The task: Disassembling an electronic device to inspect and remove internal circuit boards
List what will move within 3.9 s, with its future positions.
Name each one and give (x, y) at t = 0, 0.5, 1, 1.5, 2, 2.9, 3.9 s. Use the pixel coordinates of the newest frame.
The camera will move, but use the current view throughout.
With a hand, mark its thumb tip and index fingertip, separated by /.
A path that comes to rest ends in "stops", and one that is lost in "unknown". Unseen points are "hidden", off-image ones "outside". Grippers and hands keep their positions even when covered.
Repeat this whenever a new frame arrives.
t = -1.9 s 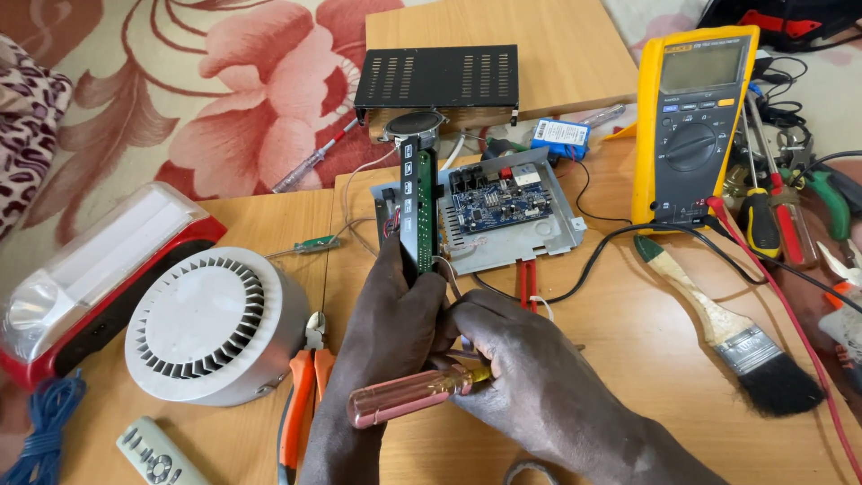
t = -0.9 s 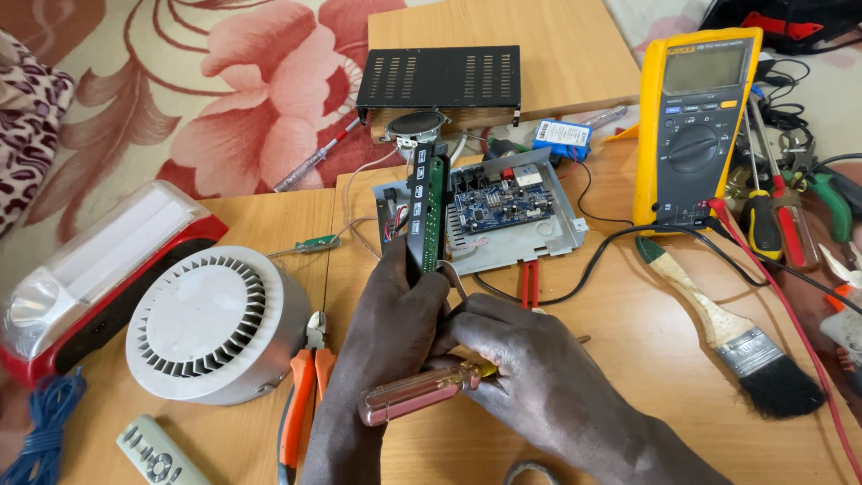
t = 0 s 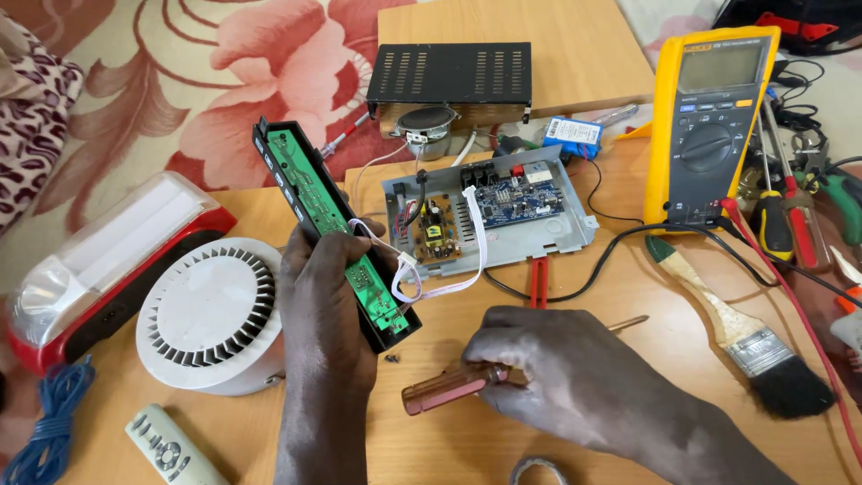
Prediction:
black plastic front panel: (330, 236) (348, 244) (390, 233) (485, 240) (506, 254) (427, 233) (424, 236)
long green circuit board with ribbon cables: (337, 232) (353, 240) (392, 233) (485, 236) (506, 249) (431, 233) (430, 236)
screwdriver with translucent pink handle: (509, 370) (511, 357) (555, 260) (660, 248) (682, 222) (648, 203) (638, 210)
left hand: (363, 245)/(356, 231) (365, 227)/(363, 226) (386, 230)/(399, 207) (364, 214)/(460, 209) (477, 241)/(517, 269) (402, 222)/(461, 236) (402, 222)/(456, 239)
right hand: (487, 391)/(484, 382) (482, 375)/(478, 364) (520, 263)/(507, 261) (622, 195)/(632, 213) (693, 162)/(672, 168) (673, 180)/(679, 162) (664, 186)/(671, 172)

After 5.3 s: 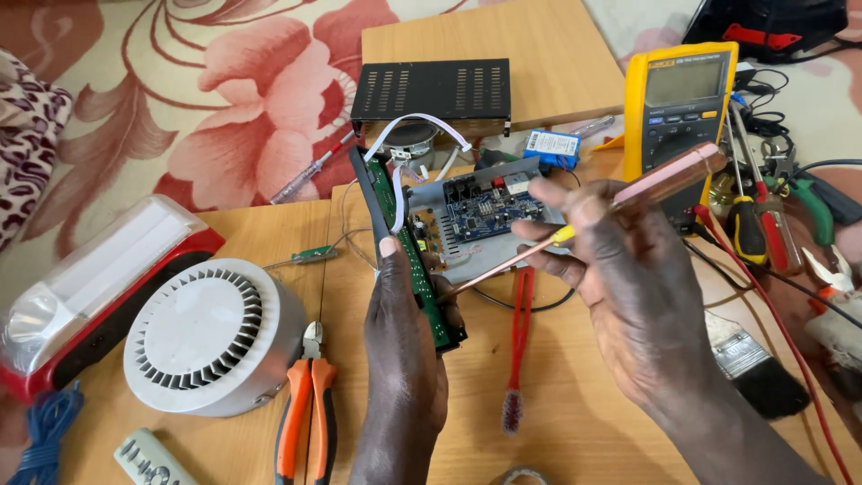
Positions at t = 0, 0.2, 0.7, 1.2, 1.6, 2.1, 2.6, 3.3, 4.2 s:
black plastic front panel: (400, 252) (404, 252) (418, 257) (422, 255) (420, 256) (425, 255) (440, 245) (292, 221) (185, 236)
long green circuit board with ribbon cables: (408, 252) (411, 252) (425, 257) (430, 256) (427, 256) (431, 255) (450, 245) (308, 224) (198, 229)
screwdriver with translucent pink handle: (586, 222) (591, 219) (599, 216) (601, 203) (598, 198) (548, 219) (478, 282) (459, 330) (457, 361)
left hand: (379, 245)/(432, 264) (383, 247)/(431, 267) (395, 247)/(445, 262) (403, 245)/(449, 261) (405, 243)/(447, 264) (409, 244)/(452, 265) (435, 266)/(467, 274) (275, 237)/(340, 240) (169, 260)/(247, 239)
right hand: (579, 215)/(568, 211) (545, 232)/(557, 195) (527, 245)/(536, 213) (530, 238)/(535, 207) (526, 243)/(519, 207) (519, 254)/(507, 248) (464, 313)/(498, 328) (468, 359)/(475, 357) (463, 376)/(462, 371)

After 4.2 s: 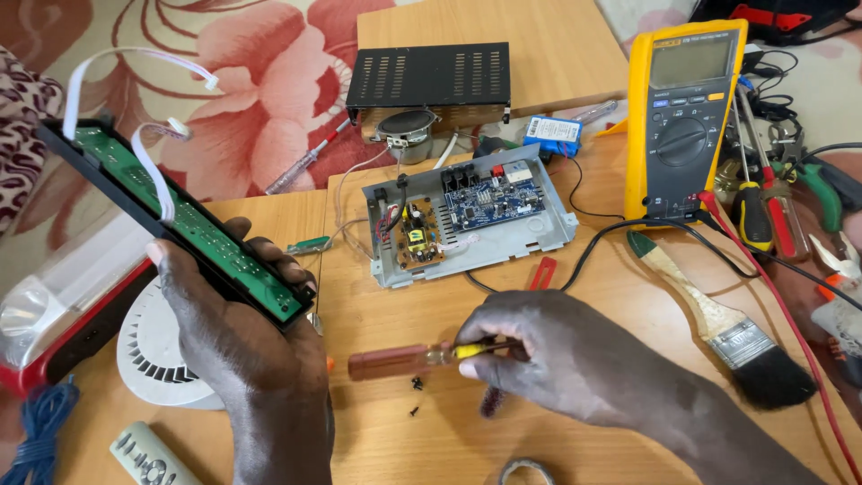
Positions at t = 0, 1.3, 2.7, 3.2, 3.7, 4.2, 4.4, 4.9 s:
black plastic front panel: (175, 226) (370, 246) (355, 240) (361, 248) (355, 248) (352, 247) (356, 247) (364, 244)
long green circuit board with ribbon cables: (189, 220) (376, 245) (364, 241) (369, 248) (363, 248) (362, 247) (364, 247) (372, 240)
screwdriver with translucent pink handle: (458, 353) (580, 218) (586, 223) (568, 213) (548, 202) (550, 203) (562, 198) (467, 307)
left hand: (158, 251)/(240, 230) (339, 228)/(404, 250) (332, 231)/(397, 248) (338, 233)/(401, 254) (332, 236)/(390, 260) (331, 237)/(384, 259) (333, 235)/(389, 260) (357, 254)/(384, 233)
right hand: (464, 368)/(463, 363) (510, 247)/(532, 243) (491, 261)/(492, 223) (508, 251)/(500, 221) (499, 256)/(490, 205) (501, 253)/(499, 199) (517, 246)/(512, 202) (455, 319)/(448, 309)

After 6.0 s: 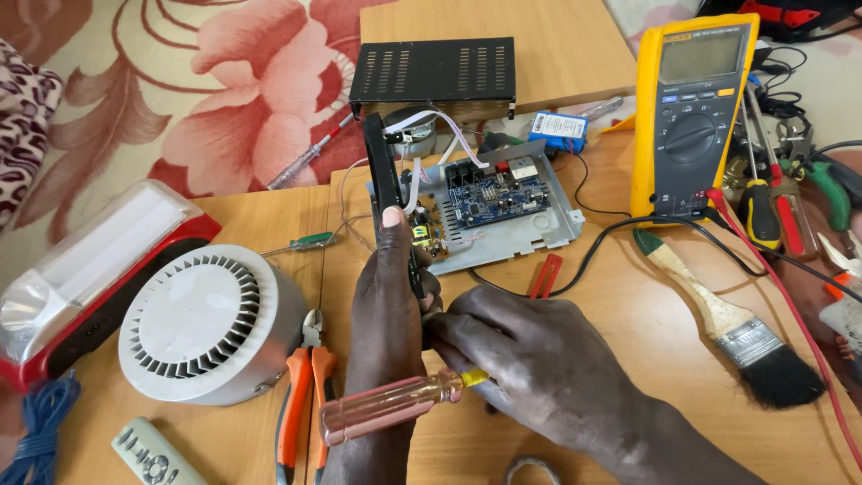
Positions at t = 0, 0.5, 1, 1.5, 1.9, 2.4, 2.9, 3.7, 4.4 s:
black plastic front panel: (393, 216) (414, 210) (410, 210) (379, 212) (231, 218) (248, 194) (269, 228) (457, 270) (495, 281)
long green circuit board with ribbon cables: (408, 236) (403, 226) (399, 215) (394, 205) (249, 220) (264, 194) (272, 221) (464, 267) (498, 281)
screwdriver with translucent pink handle: (458, 383) (460, 367) (462, 326) (470, 301) (452, 341) (452, 363) (544, 248) hidden hidden
left hand: (387, 211)/(433, 264) (413, 209)/(441, 267) (410, 220)/(413, 268) (368, 206)/(403, 262) (215, 218)/(289, 237) (234, 205)/(318, 224) (232, 211)/(311, 186) (413, 223)/(497, 264) (463, 223)/(527, 294)
right hand: (454, 342)/(450, 341) (453, 356)/(459, 343) (448, 336)/(462, 339) (457, 332)/(480, 336) (455, 371)/(486, 368) (444, 380)/(445, 368) (540, 265)/(531, 253) (516, 250)/(502, 222) (515, 257)/(502, 237)

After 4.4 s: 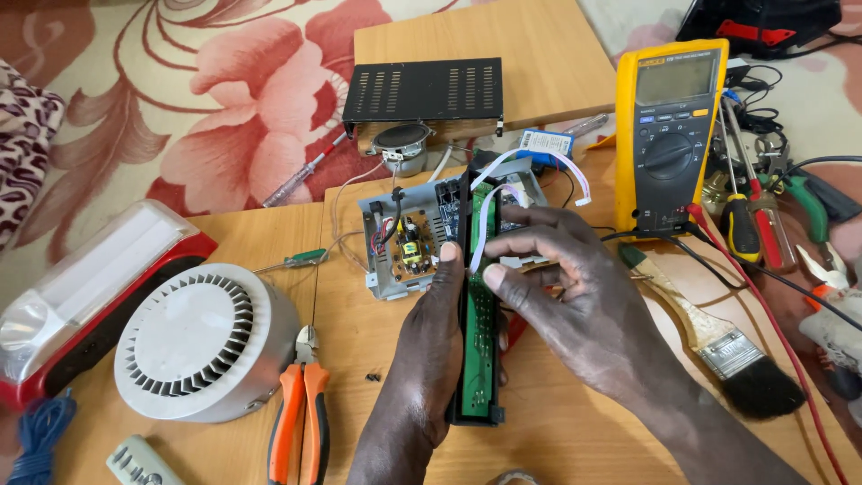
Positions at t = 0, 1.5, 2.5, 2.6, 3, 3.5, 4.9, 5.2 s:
black plastic front panel: (478, 299) (487, 306) (480, 301) (475, 300) (461, 300) (434, 297) (412, 264) (428, 274)
long green circuit board with ribbon cables: (481, 299) (532, 296) (513, 295) (516, 295) (540, 274) (530, 271) (518, 266) (526, 278)
left hand: (446, 244)/(510, 311) (468, 249)/(514, 288) (455, 253)/(502, 276) (450, 253)/(499, 276) (430, 253)/(471, 281) (405, 255)/(442, 279) (399, 241)/(381, 226) (412, 246)/(393, 231)
right hand: (496, 276)/(485, 256) (513, 266)/(511, 245) (501, 273)/(499, 235) (513, 266)/(503, 234) (552, 247)/(513, 239) (551, 243)/(501, 237) (529, 250)/(503, 240) (529, 259)/(505, 248)

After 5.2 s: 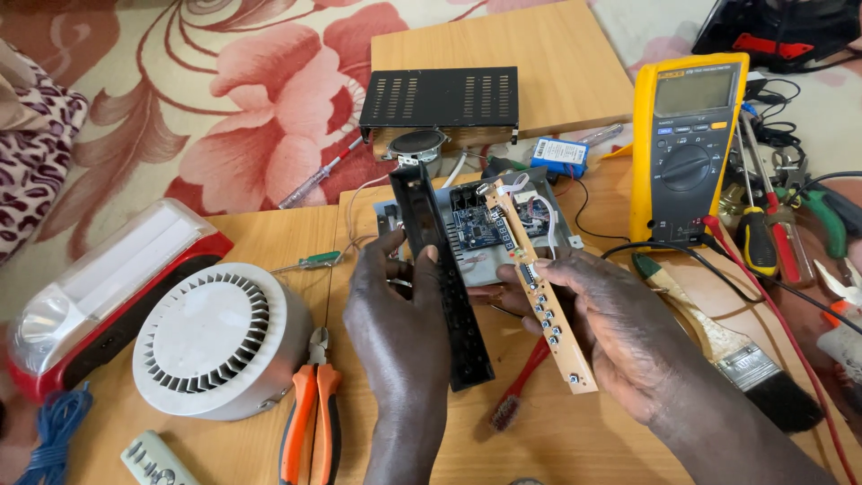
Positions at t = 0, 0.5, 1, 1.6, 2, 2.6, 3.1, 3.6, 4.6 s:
black plastic front panel: (443, 279) (472, 296) (471, 295) (482, 312) stops
long green circuit board with ribbon cables: (537, 286) (538, 274) (529, 280) (525, 274) (482, 273) (423, 302) (443, 315) (426, 312) (418, 322)
red toothbrush: (531, 364) (531, 364) (531, 364) (531, 364) (531, 364) (531, 364) (542, 367) (567, 363) (502, 266)
left hand: (423, 251)/(405, 235) (454, 267)/(431, 251) (443, 262)/(436, 259) (469, 249)/(475, 246) (452, 236)/(459, 260) (392, 234)/(443, 233) (430, 245)/(474, 249) (417, 252)/(454, 246) (423, 246)/(462, 255)
right hand: (541, 266)/(516, 255) (548, 259)/(516, 246) (545, 265)/(513, 252) (531, 266)/(501, 253) (506, 279)/(488, 250) (539, 284)/(542, 286) (543, 372)/(535, 361) (547, 364)/(554, 361) (508, 285)/(522, 278)

